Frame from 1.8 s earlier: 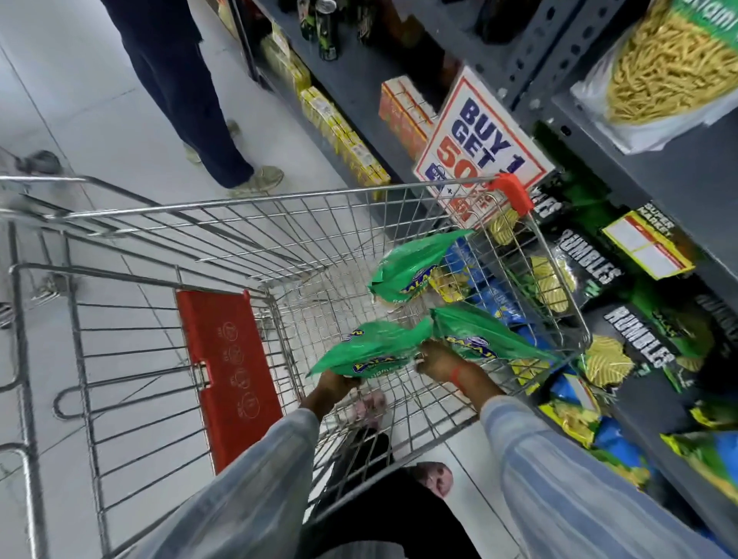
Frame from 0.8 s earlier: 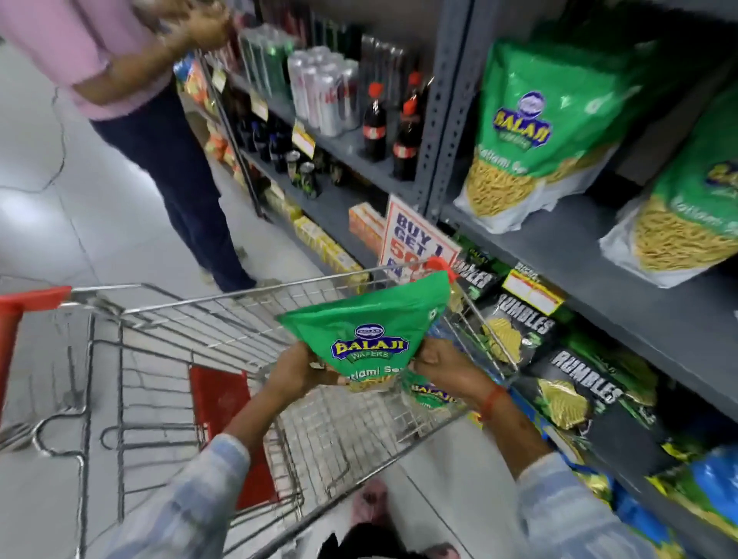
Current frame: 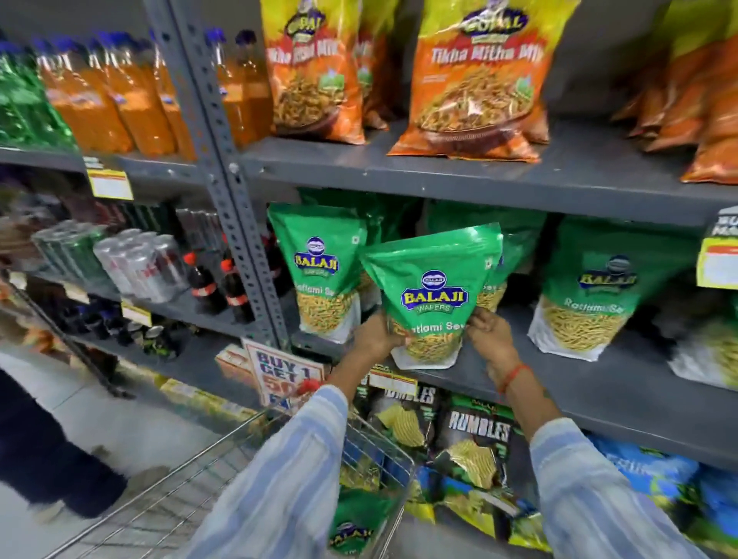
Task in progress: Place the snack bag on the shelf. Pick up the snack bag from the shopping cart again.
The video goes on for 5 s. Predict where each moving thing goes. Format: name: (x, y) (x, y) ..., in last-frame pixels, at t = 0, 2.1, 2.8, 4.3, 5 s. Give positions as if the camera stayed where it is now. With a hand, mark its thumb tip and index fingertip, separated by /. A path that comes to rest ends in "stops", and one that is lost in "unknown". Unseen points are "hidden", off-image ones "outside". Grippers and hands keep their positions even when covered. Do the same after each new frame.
green Balaji snack bag: (355, 524) (323, 453) (568, 335) hidden hidden
green Balaji snack bag: (260, 505) (260, 505) (260, 505) (269, 497) (296, 481)
left hand: (412, 341)/(396, 313) (317, 510)/(300, 495) (562, 404)/(526, 397) (291, 547)/(260, 552) (303, 530)/(280, 522)
right hand: (463, 326)/(453, 313) (382, 459)/(368, 448) (587, 390)/(580, 352) (300, 490)/(298, 462) (338, 488)/(315, 473)

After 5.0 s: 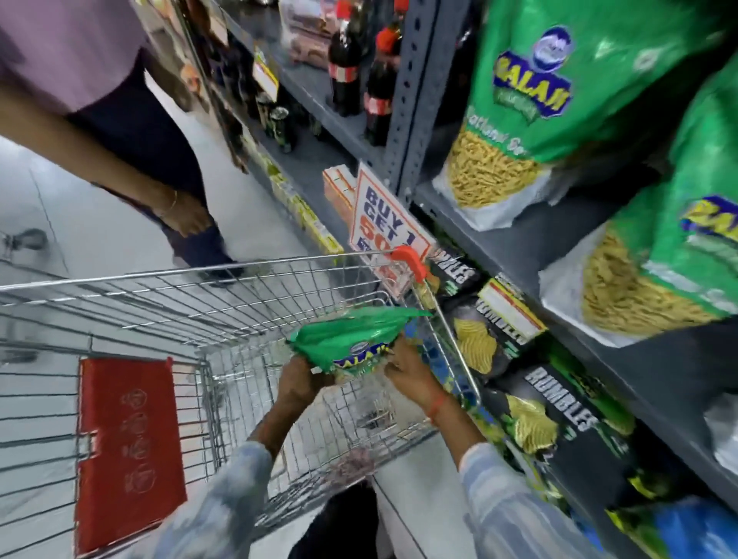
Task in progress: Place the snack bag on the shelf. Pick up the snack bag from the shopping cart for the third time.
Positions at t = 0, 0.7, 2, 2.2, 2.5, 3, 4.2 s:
green Balaji snack bag: (353, 340) outside outside outside outside outside outside
left hand: (340, 382)/(323, 360) outside/(716, 484) outside outside outside outside outside
right hand: (389, 372)/(373, 344) outside outside outside outside outside outside

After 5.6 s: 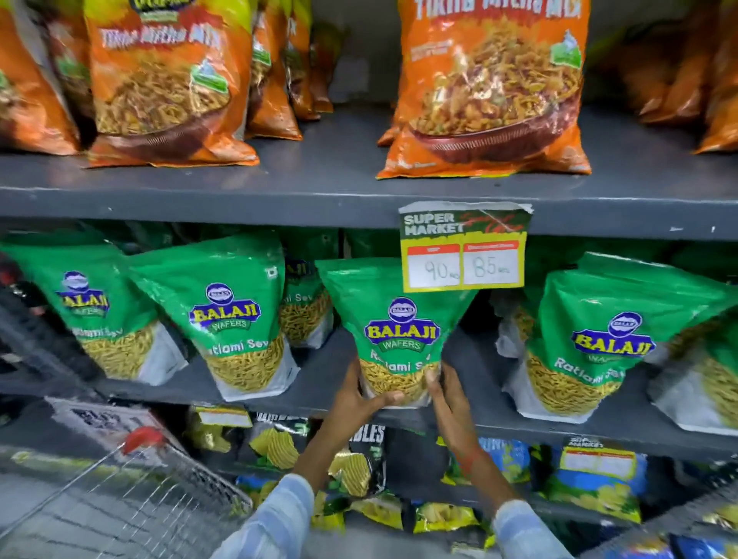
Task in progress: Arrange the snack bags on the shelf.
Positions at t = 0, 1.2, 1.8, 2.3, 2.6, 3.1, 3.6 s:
green Balaji snack bag: (228, 317) (228, 317) (268, 316) (274, 314) (283, 312) (253, 313) (253, 313)
left hand: (401, 395)/(372, 353) (256, 368)/(186, 345) (258, 387)/(256, 360) (256, 385)/(253, 362) (258, 385)/(251, 360) (142, 352)/(72, 337) (135, 361)/(100, 342)
right hand: (427, 373)/(422, 364) (300, 359)/(319, 324) (267, 372)/(290, 348) (265, 376)/(319, 348) (278, 379)/(325, 352) (170, 364)/(184, 324) (134, 353)/(160, 324)

